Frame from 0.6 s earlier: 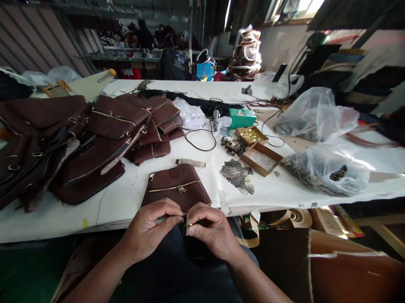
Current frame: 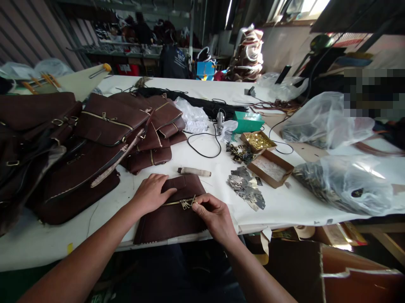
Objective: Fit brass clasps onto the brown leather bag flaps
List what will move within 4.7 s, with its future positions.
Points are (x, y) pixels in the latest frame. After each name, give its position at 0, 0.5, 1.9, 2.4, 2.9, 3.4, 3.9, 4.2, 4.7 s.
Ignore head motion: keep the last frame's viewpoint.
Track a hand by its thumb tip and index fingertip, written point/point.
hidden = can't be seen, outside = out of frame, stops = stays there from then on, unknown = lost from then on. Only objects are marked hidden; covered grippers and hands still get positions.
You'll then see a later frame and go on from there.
brown leather zippered bag: (171, 210) (170, 220) outside outside outside outside outside outside outside
brass clasp: (192, 202) (195, 207) outside outside (229, 290) (233, 297) outside outside (220, 295)
left hand: (175, 188)/(172, 179) (176, 198)/(176, 191) outside/(227, 268) outside/(231, 270) outside/(212, 289) outside/(209, 294) outside outside outside/(213, 291)
right hand: (192, 205)/(195, 207) (195, 210)/(197, 212) outside outside outside outside outside outside (224, 296)/(229, 300)

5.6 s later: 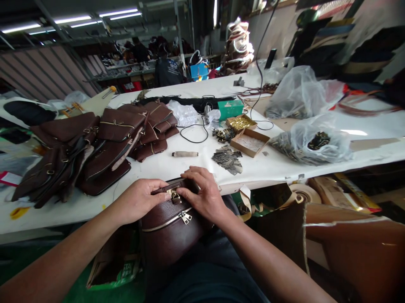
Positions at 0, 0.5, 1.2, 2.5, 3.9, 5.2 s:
brown leather zippered bag: (170, 226) (165, 224) (168, 219) (171, 187) (165, 189) (164, 189)
brass clasp: (175, 196) (171, 192) (172, 188) hidden hidden hidden
left hand: (172, 194)/(174, 194) (171, 196)/(174, 192) (170, 192)/(172, 185) (189, 223)/(192, 208) (185, 207)/(189, 194) (186, 210)/(186, 195)
right hand: (178, 188)/(181, 180) (172, 192)/(178, 197) (173, 189)/(179, 198) (195, 194)/(195, 197) (217, 150)/(218, 149) (186, 190)/(189, 190)

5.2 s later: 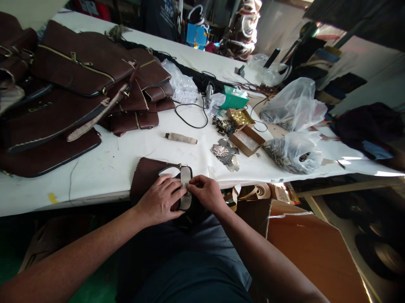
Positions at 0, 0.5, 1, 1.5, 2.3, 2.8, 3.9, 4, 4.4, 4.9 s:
brown leather zippered bag: (157, 180) (156, 179) (158, 178) (156, 179) (156, 179) (155, 181) (216, 230) (211, 228) (207, 211) (202, 201)
small metal backing plate: (186, 185) (186, 185) (188, 187) (186, 187) (187, 190) (188, 189) (192, 210) (190, 209) (182, 198) (183, 192)
tape-wrapped hand tool: (182, 138) (182, 138) (182, 138) (191, 138) (194, 171) (199, 170) (200, 194) (197, 192) (191, 178) (195, 170)
left hand: (184, 208)/(186, 191) (184, 207)/(187, 192) (185, 207)/(188, 191) (184, 207)/(188, 191) (183, 205)/(187, 190) (184, 206)/(185, 192) (195, 219)/(193, 207) (193, 217)/(191, 211) (192, 203)/(190, 205) (190, 194)/(190, 196)
right hand: (187, 186)/(189, 185) (187, 184)/(189, 184) (188, 151)/(187, 147) (191, 127)/(185, 128) (186, 161)/(190, 173) (189, 167)/(192, 177) (212, 209)/(207, 205) (207, 205)/(203, 202) (184, 169)/(186, 176) (191, 157)/(194, 170)

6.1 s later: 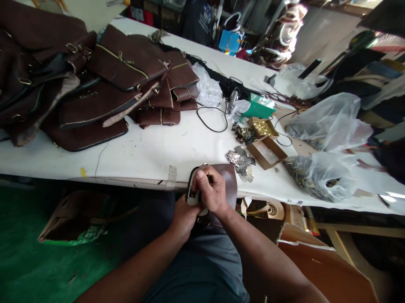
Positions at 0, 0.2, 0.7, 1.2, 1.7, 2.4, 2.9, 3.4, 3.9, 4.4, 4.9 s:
brown leather zippered bag: (214, 195) (212, 201) (206, 219) (208, 230) (210, 219) (210, 218) (205, 220) (199, 223) (199, 222) (200, 225) (204, 215)
small metal backing plate: (192, 193) (193, 193) (188, 203) (199, 208) (211, 200) (211, 198) hidden hidden hidden hidden hidden
tape-wrapped hand tool: (204, 180) (215, 180) (194, 154) (199, 168) stops
strip of white tape: hidden hidden hidden (255, 205) (256, 206) (254, 206) (225, 203) (205, 200) (208, 199) (210, 201) (207, 192)
left hand: (208, 202)/(202, 198) (208, 203)/(202, 198) (197, 218)/(194, 209) (201, 217)/(201, 209) (211, 204)/(213, 191) (208, 204)/(217, 196) (210, 211)/(215, 196) (206, 211)/(210, 199) (211, 205)/(209, 203) (214, 209)/(211, 206) (212, 202)/(206, 202)
right hand: (201, 173)/(203, 186) (205, 175)/(205, 186) (183, 156)/(191, 153) (263, 209)/(258, 209) (258, 208)/(253, 209) (259, 208)/(254, 213) (234, 208)/(234, 211) (212, 201)/(214, 202) (214, 202)/(215, 203) (216, 206)/(219, 207) (252, 264)/(251, 263)

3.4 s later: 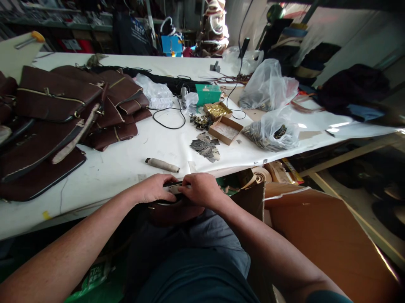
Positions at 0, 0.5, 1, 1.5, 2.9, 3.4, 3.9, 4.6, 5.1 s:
brown leather zippered bag: (174, 210) (174, 210) (175, 211) (177, 202) (189, 213) hidden hidden hidden hidden
brown leather zippered bag: (56, 95) (56, 95) (56, 95) (56, 95) (56, 95) (56, 95) (56, 95) (52, 92) (105, 133)
left hand: (175, 198)/(180, 187) (180, 191)/(181, 190) (184, 193)/(183, 192) (181, 188)/(177, 190) (177, 187)/(184, 178) (164, 167)/(165, 166) (145, 164)/(150, 166) (143, 161)/(146, 161) unknown
right hand: (179, 187)/(184, 188) (181, 187)/(185, 188) (184, 190)/(189, 190) (200, 217)/(205, 219) (214, 199)/(211, 195) unknown

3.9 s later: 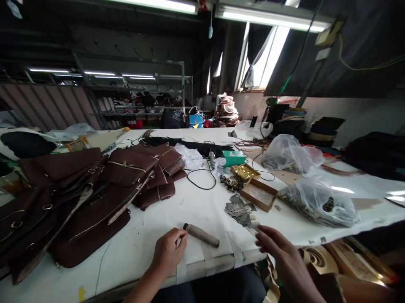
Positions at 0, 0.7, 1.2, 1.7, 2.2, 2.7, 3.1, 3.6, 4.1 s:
brown leather zippered bag: (128, 167) (130, 169) (156, 200) (186, 237) (194, 234) (209, 242) stops
brass clasp: hidden hidden hidden (228, 180) (216, 174) (203, 229) (195, 245) stops
left hand: (184, 236)/(188, 238) (181, 231)/(183, 230) unknown
right hand: (239, 225)/(239, 219) (150, 180)/(145, 176) (187, 261)/(185, 245) (232, 185)/(230, 182) (216, 176)/(215, 173) (194, 229)/(193, 212) (197, 263)/(202, 240) (198, 270)/(199, 254) (198, 266)/(199, 252)

